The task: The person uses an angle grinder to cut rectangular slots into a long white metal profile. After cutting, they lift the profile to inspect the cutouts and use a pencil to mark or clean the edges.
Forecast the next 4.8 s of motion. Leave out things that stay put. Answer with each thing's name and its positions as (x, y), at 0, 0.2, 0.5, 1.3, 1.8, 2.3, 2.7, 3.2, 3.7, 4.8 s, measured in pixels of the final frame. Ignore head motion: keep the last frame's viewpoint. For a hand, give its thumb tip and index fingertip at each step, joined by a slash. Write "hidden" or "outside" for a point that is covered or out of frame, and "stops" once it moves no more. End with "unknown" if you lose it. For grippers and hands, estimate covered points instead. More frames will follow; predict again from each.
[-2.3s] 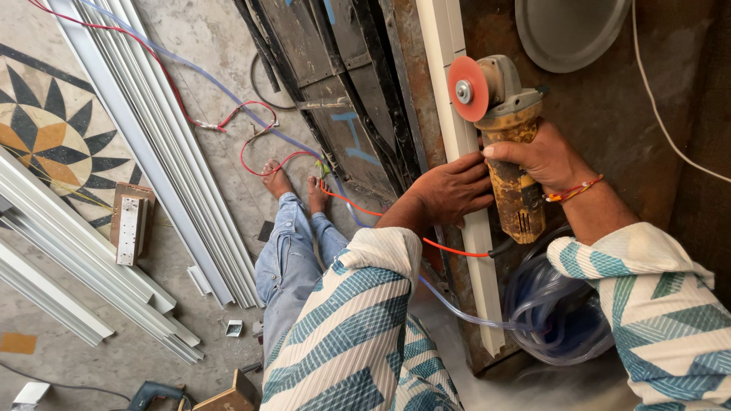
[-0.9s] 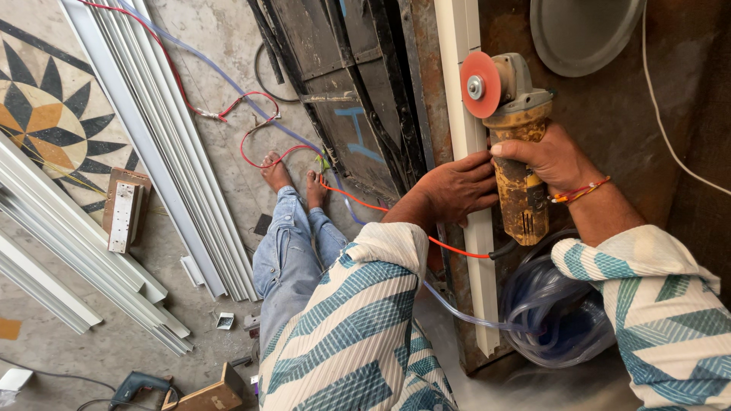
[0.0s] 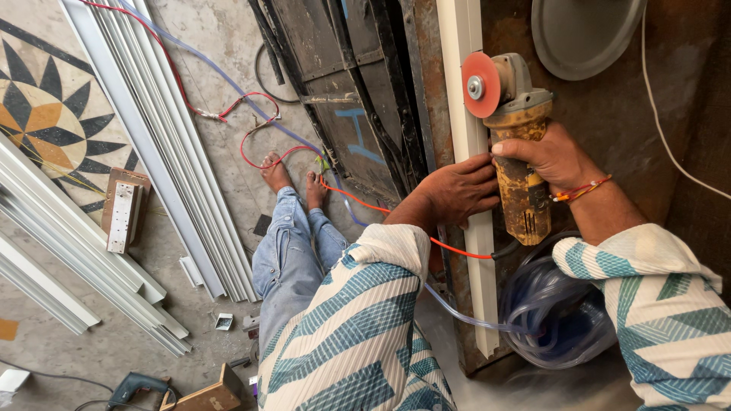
yellow angle grinder with red disc: (516, 143) (516, 141) (516, 140) (528, 139) (530, 137) (532, 138) (533, 137) (532, 135) (531, 134) (548, 127)
left hand: (463, 225)/(509, 188) (463, 223)/(508, 187) (461, 223)/(501, 188) (460, 224)/(490, 191) (462, 224)/(493, 189) stops
right hand: (503, 147)/(497, 134) (501, 144)/(496, 132) (502, 143)/(496, 130) (514, 144)/(508, 127) (516, 143)/(510, 127) (518, 143)/(510, 127) (519, 141)/(512, 130) (517, 141)/(511, 131) (516, 140)/(511, 131) (533, 132)/(523, 117)

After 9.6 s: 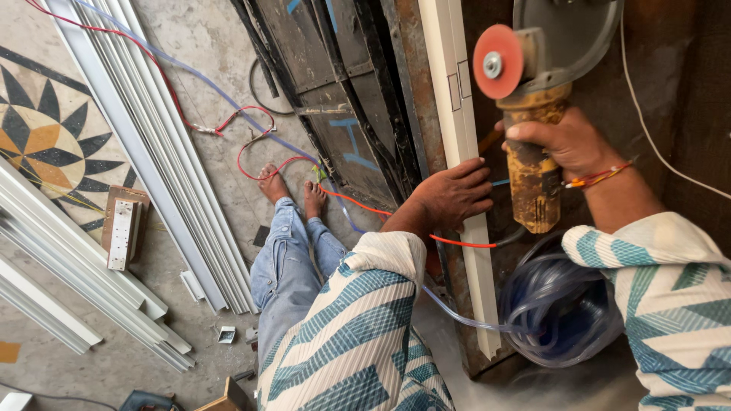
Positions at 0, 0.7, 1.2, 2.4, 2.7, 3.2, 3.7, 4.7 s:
yellow angle grinder with red disc: (532, 126) (537, 133) (535, 133) (536, 131) (534, 131) (535, 131) (534, 131) (627, 351)
long white metal profile: (455, 159) (460, 152) (462, 153) (466, 153) (465, 152) (465, 153) (467, 153) (501, 152)
long white metal profile: (469, 148) (473, 143) (476, 144) (479, 144) (478, 144) (479, 145) (480, 146) (515, 149)
left hand: (459, 233)/(490, 195) (461, 232)/(494, 195) (461, 232)/(495, 195) (465, 233)/(502, 194) (463, 232)/(498, 195) (462, 233)/(497, 196) (464, 234)/(498, 197) (462, 285)/(497, 263)
right hand: (515, 132)/(506, 119) (521, 140)/(518, 131) (519, 139)/(517, 130) (520, 137)/(516, 126) (520, 138)/(515, 125) (520, 138)/(515, 124) (519, 137)/(514, 125) (644, 355)/(619, 309)

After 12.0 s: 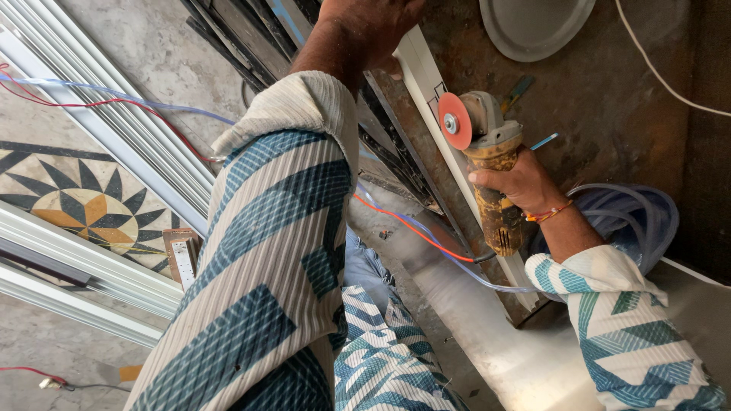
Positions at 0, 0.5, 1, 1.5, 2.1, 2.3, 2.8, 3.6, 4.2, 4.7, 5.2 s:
yellow angle grinder with red disc: (493, 167) (492, 163) (492, 164) (531, 200) (518, 343) (505, 356) (482, 361) (421, 278) (416, 187) (412, 177) (409, 173)
long white metal profile: hidden hidden hidden (437, 127) (381, 94) (387, 107) (388, 107) (362, 88) (359, 59) (358, 42) (356, 37)
long white metal profile: hidden hidden hidden (452, 121) (411, 80) (416, 91) (411, 95) (389, 69) (384, 43) (384, 25) (383, 21)
right hand: (475, 178)/(472, 160) (473, 173)/(471, 156) (474, 174)/(472, 151) (527, 212)/(517, 178) (521, 352)/(513, 312) (507, 365)/(502, 325) (481, 368)/(475, 333) (415, 278)/(419, 257) (409, 173)/(413, 167) (406, 156)/(407, 153) (405, 154)/(403, 152)

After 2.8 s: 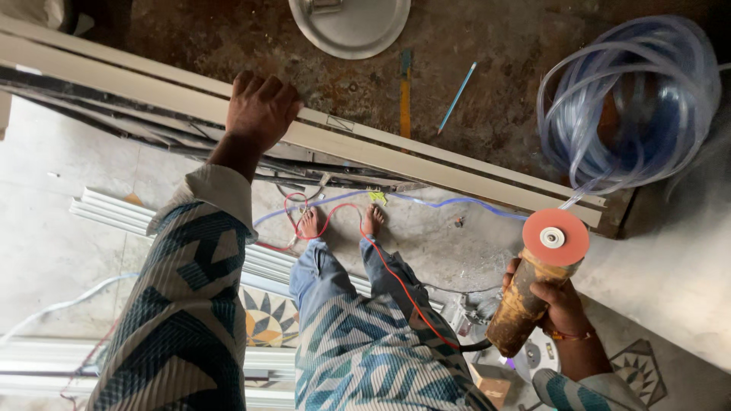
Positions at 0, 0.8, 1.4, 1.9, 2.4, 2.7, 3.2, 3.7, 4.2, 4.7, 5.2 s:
yellow angle grinder with red disc: (537, 281) (422, 239) (367, 174) (352, 171) (347, 169) (347, 168) (347, 168) (347, 167) (340, 164) (343, 162) (315, 158)
long white metal profile: (308, 137) (290, 137) (270, 124) (255, 117) (252, 116) (249, 116) (246, 116) (244, 115) (248, 115) (247, 114) (242, 112)
long white metal profile: (318, 118) (298, 112) (278, 102) (261, 96) (258, 95) (257, 94) (254, 93) (252, 93) (254, 93) (253, 92) (248, 91)
left hand: (302, 105)/(292, 98) (271, 150)/(271, 80) (272, 139)/(270, 67) (264, 134)/(260, 55) (262, 132)/(256, 54) (261, 130)/(254, 53) (259, 130)/(252, 49) (257, 130)/(248, 49) stops
right hand: (533, 287)/(520, 258) (413, 242)/(415, 223) (352, 169)/(359, 161) (335, 160)/(343, 156) (333, 160)/(340, 158) (330, 159)/(340, 157) (330, 159)/(340, 154) (330, 157)/(340, 153) (322, 155)/(332, 148) (327, 153)/(340, 146) (299, 147)/(312, 137)

